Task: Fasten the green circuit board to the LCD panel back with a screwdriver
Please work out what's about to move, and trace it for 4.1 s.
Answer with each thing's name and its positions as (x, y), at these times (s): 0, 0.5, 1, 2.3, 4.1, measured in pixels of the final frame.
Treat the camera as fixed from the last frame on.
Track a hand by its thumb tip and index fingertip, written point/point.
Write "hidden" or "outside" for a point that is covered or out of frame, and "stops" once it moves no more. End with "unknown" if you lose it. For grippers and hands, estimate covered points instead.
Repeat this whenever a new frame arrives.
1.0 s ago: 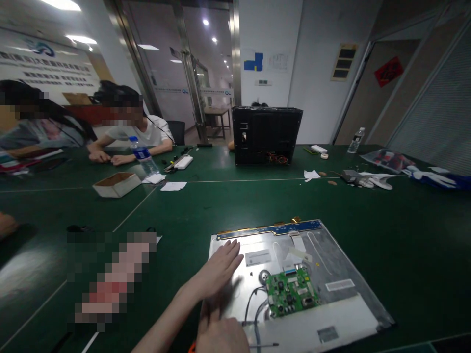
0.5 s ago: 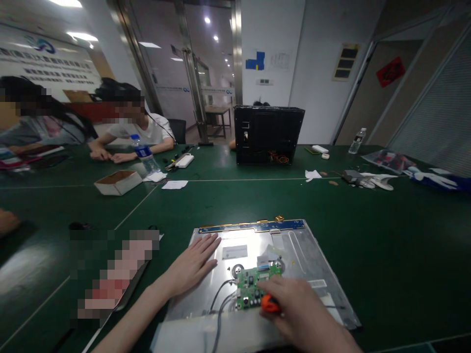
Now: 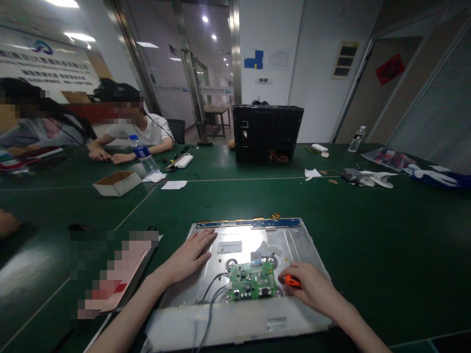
orange-handled screwdriver: (294, 282) (288, 265) (278, 252) (276, 244) (276, 273)
left hand: (210, 253)/(218, 235) (220, 264)/(225, 257) (221, 260)/(224, 264) (215, 279)/(218, 286) (226, 257)/(228, 255)
right hand: (289, 288)/(284, 286) (288, 268)/(282, 265) (278, 256)/(274, 254) (275, 248)/(272, 249) (278, 278)/(263, 263)

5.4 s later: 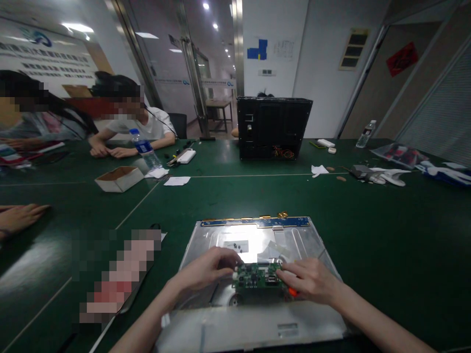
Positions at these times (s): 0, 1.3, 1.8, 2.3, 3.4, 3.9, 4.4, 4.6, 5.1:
orange-handled screwdriver: (293, 291) (316, 274) (319, 257) (321, 259) (320, 255) (288, 231) (272, 231) stops
left hand: (235, 275)/(243, 270) (239, 294)/(245, 266) (232, 243)/(237, 233) (234, 244)/(238, 232) (238, 242)/(241, 231) (238, 242)/(240, 246) (234, 241)/(236, 244) (235, 244)/(241, 244) (243, 252)/(246, 252)
right hand: (286, 282)/(277, 276) (301, 268)/(288, 256) (323, 235)/(309, 254) (326, 237)/(311, 256) (324, 233)/(311, 252) (293, 207)/(280, 229) (275, 209)/(263, 230) stops

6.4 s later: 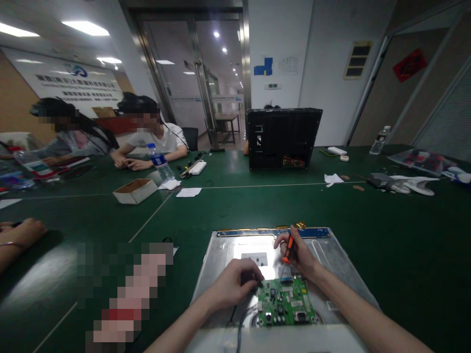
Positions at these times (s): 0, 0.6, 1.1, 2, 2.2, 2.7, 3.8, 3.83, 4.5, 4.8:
orange-handled screwdriver: (288, 251) (289, 253) (287, 249) (288, 248) (290, 248) (271, 223) (268, 247) stops
right hand: (289, 225)/(279, 249) (291, 225)/(279, 247) (289, 223)/(280, 246) (290, 223)/(278, 246) (295, 222)/(284, 244) (258, 235)/(263, 235) (266, 262)/(263, 250) (266, 262)/(264, 250) stops

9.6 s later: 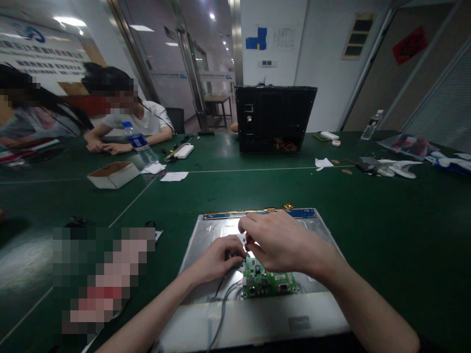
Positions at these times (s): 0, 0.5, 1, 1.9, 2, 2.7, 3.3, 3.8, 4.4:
right hand: (252, 246)/(248, 240) (246, 242)/(246, 235) (246, 241)/(245, 235) (245, 238)/(246, 234) (244, 238)/(246, 234) (242, 241)/(243, 231) (245, 237)/(246, 234) stops

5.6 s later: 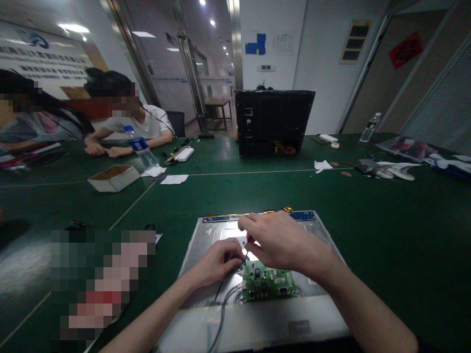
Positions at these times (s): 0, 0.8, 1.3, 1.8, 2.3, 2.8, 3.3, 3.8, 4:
right hand: (250, 241)/(246, 236) (253, 246)/(247, 241) (255, 250)/(248, 243) (249, 250)/(247, 241) (247, 243)/(246, 238) (245, 242)/(244, 234) (247, 242)/(246, 235) (253, 247)/(245, 241) (247, 242)/(245, 235)

